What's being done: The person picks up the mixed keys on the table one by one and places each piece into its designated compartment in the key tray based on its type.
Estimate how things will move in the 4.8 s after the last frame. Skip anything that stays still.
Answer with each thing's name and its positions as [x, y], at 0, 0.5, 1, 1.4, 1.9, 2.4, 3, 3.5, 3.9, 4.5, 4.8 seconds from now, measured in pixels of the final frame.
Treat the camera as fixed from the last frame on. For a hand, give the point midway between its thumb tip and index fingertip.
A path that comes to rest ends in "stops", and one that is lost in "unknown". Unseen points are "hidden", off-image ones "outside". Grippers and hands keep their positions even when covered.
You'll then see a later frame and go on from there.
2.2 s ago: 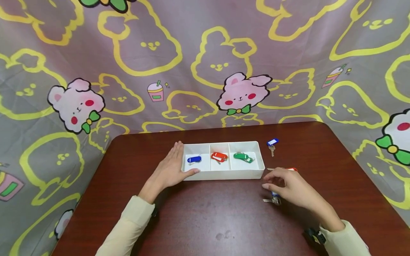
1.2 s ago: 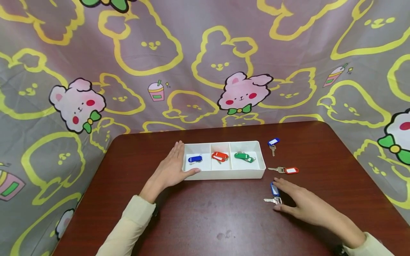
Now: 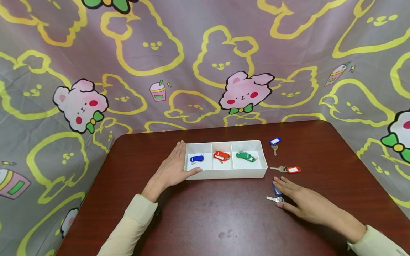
key with blue tag: [277, 196] [279, 194] [281, 193] [282, 193] [282, 194] [279, 194] [272, 194] [267, 190] [264, 187] [253, 181] [248, 178]
right hand: [275, 194] [277, 195] [281, 195] [287, 198] [287, 199] [290, 202] [278, 197] [271, 193] [265, 188] [255, 182] [251, 179]

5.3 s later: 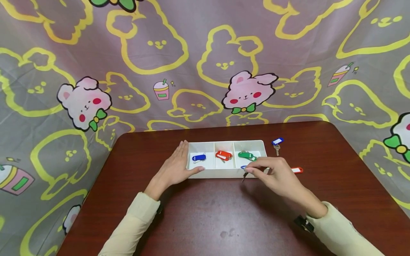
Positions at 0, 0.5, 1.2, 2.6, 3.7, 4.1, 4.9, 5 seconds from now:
key with blue tag: [245, 171] [235, 164] [223, 156] [201, 144] [194, 143] [193, 145] [201, 158] [201, 158]
right hand: [247, 171] [237, 163] [223, 152] [198, 140] [191, 140] [192, 142] [195, 145] [196, 145]

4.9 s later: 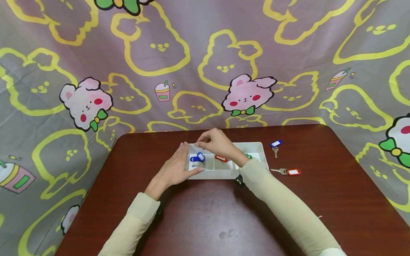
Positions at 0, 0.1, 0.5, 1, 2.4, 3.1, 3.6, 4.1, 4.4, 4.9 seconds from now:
right hand: [196, 145] [197, 146] [206, 145] [216, 144] [254, 142] [270, 148] [279, 153] [284, 157] [282, 162] [282, 168]

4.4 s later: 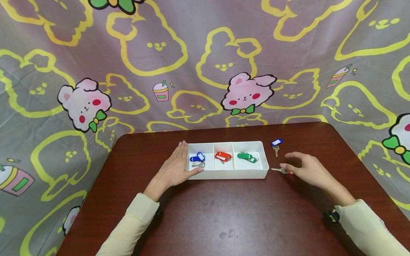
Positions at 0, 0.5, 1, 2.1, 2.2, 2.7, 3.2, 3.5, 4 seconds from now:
key with red tag: [287, 171] [287, 171] [287, 171] [287, 171] [287, 171] [286, 171] [280, 175] stops
right hand: [283, 161] [283, 167] [285, 168] [287, 172] [287, 173] [287, 174] [284, 176] stops

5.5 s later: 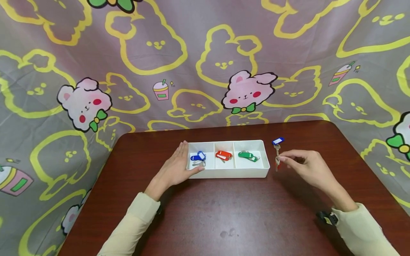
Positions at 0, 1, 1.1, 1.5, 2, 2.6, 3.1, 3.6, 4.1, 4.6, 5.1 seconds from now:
key with red tag: [277, 163] [267, 155] [266, 155] [262, 152] [259, 151] [255, 151] [245, 151] [239, 152] [237, 149] [233, 148] [230, 147]
right hand: [280, 160] [269, 151] [268, 151] [264, 148] [260, 148] [255, 147] [246, 148] [239, 149] [236, 144] [233, 143] [228, 141]

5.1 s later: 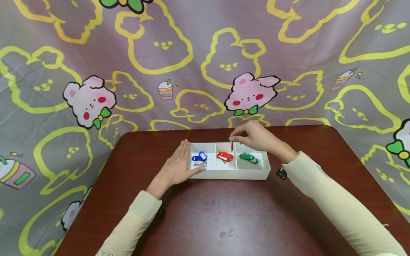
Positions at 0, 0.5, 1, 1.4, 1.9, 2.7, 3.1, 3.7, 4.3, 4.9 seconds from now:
key with red tag: [232, 146] [228, 147] [226, 149] [223, 151] [221, 155] [221, 159] stops
right hand: [231, 141] [227, 142] [224, 144] [222, 146] [219, 150] [227, 146] [231, 143] [243, 139] [256, 136] [267, 138]

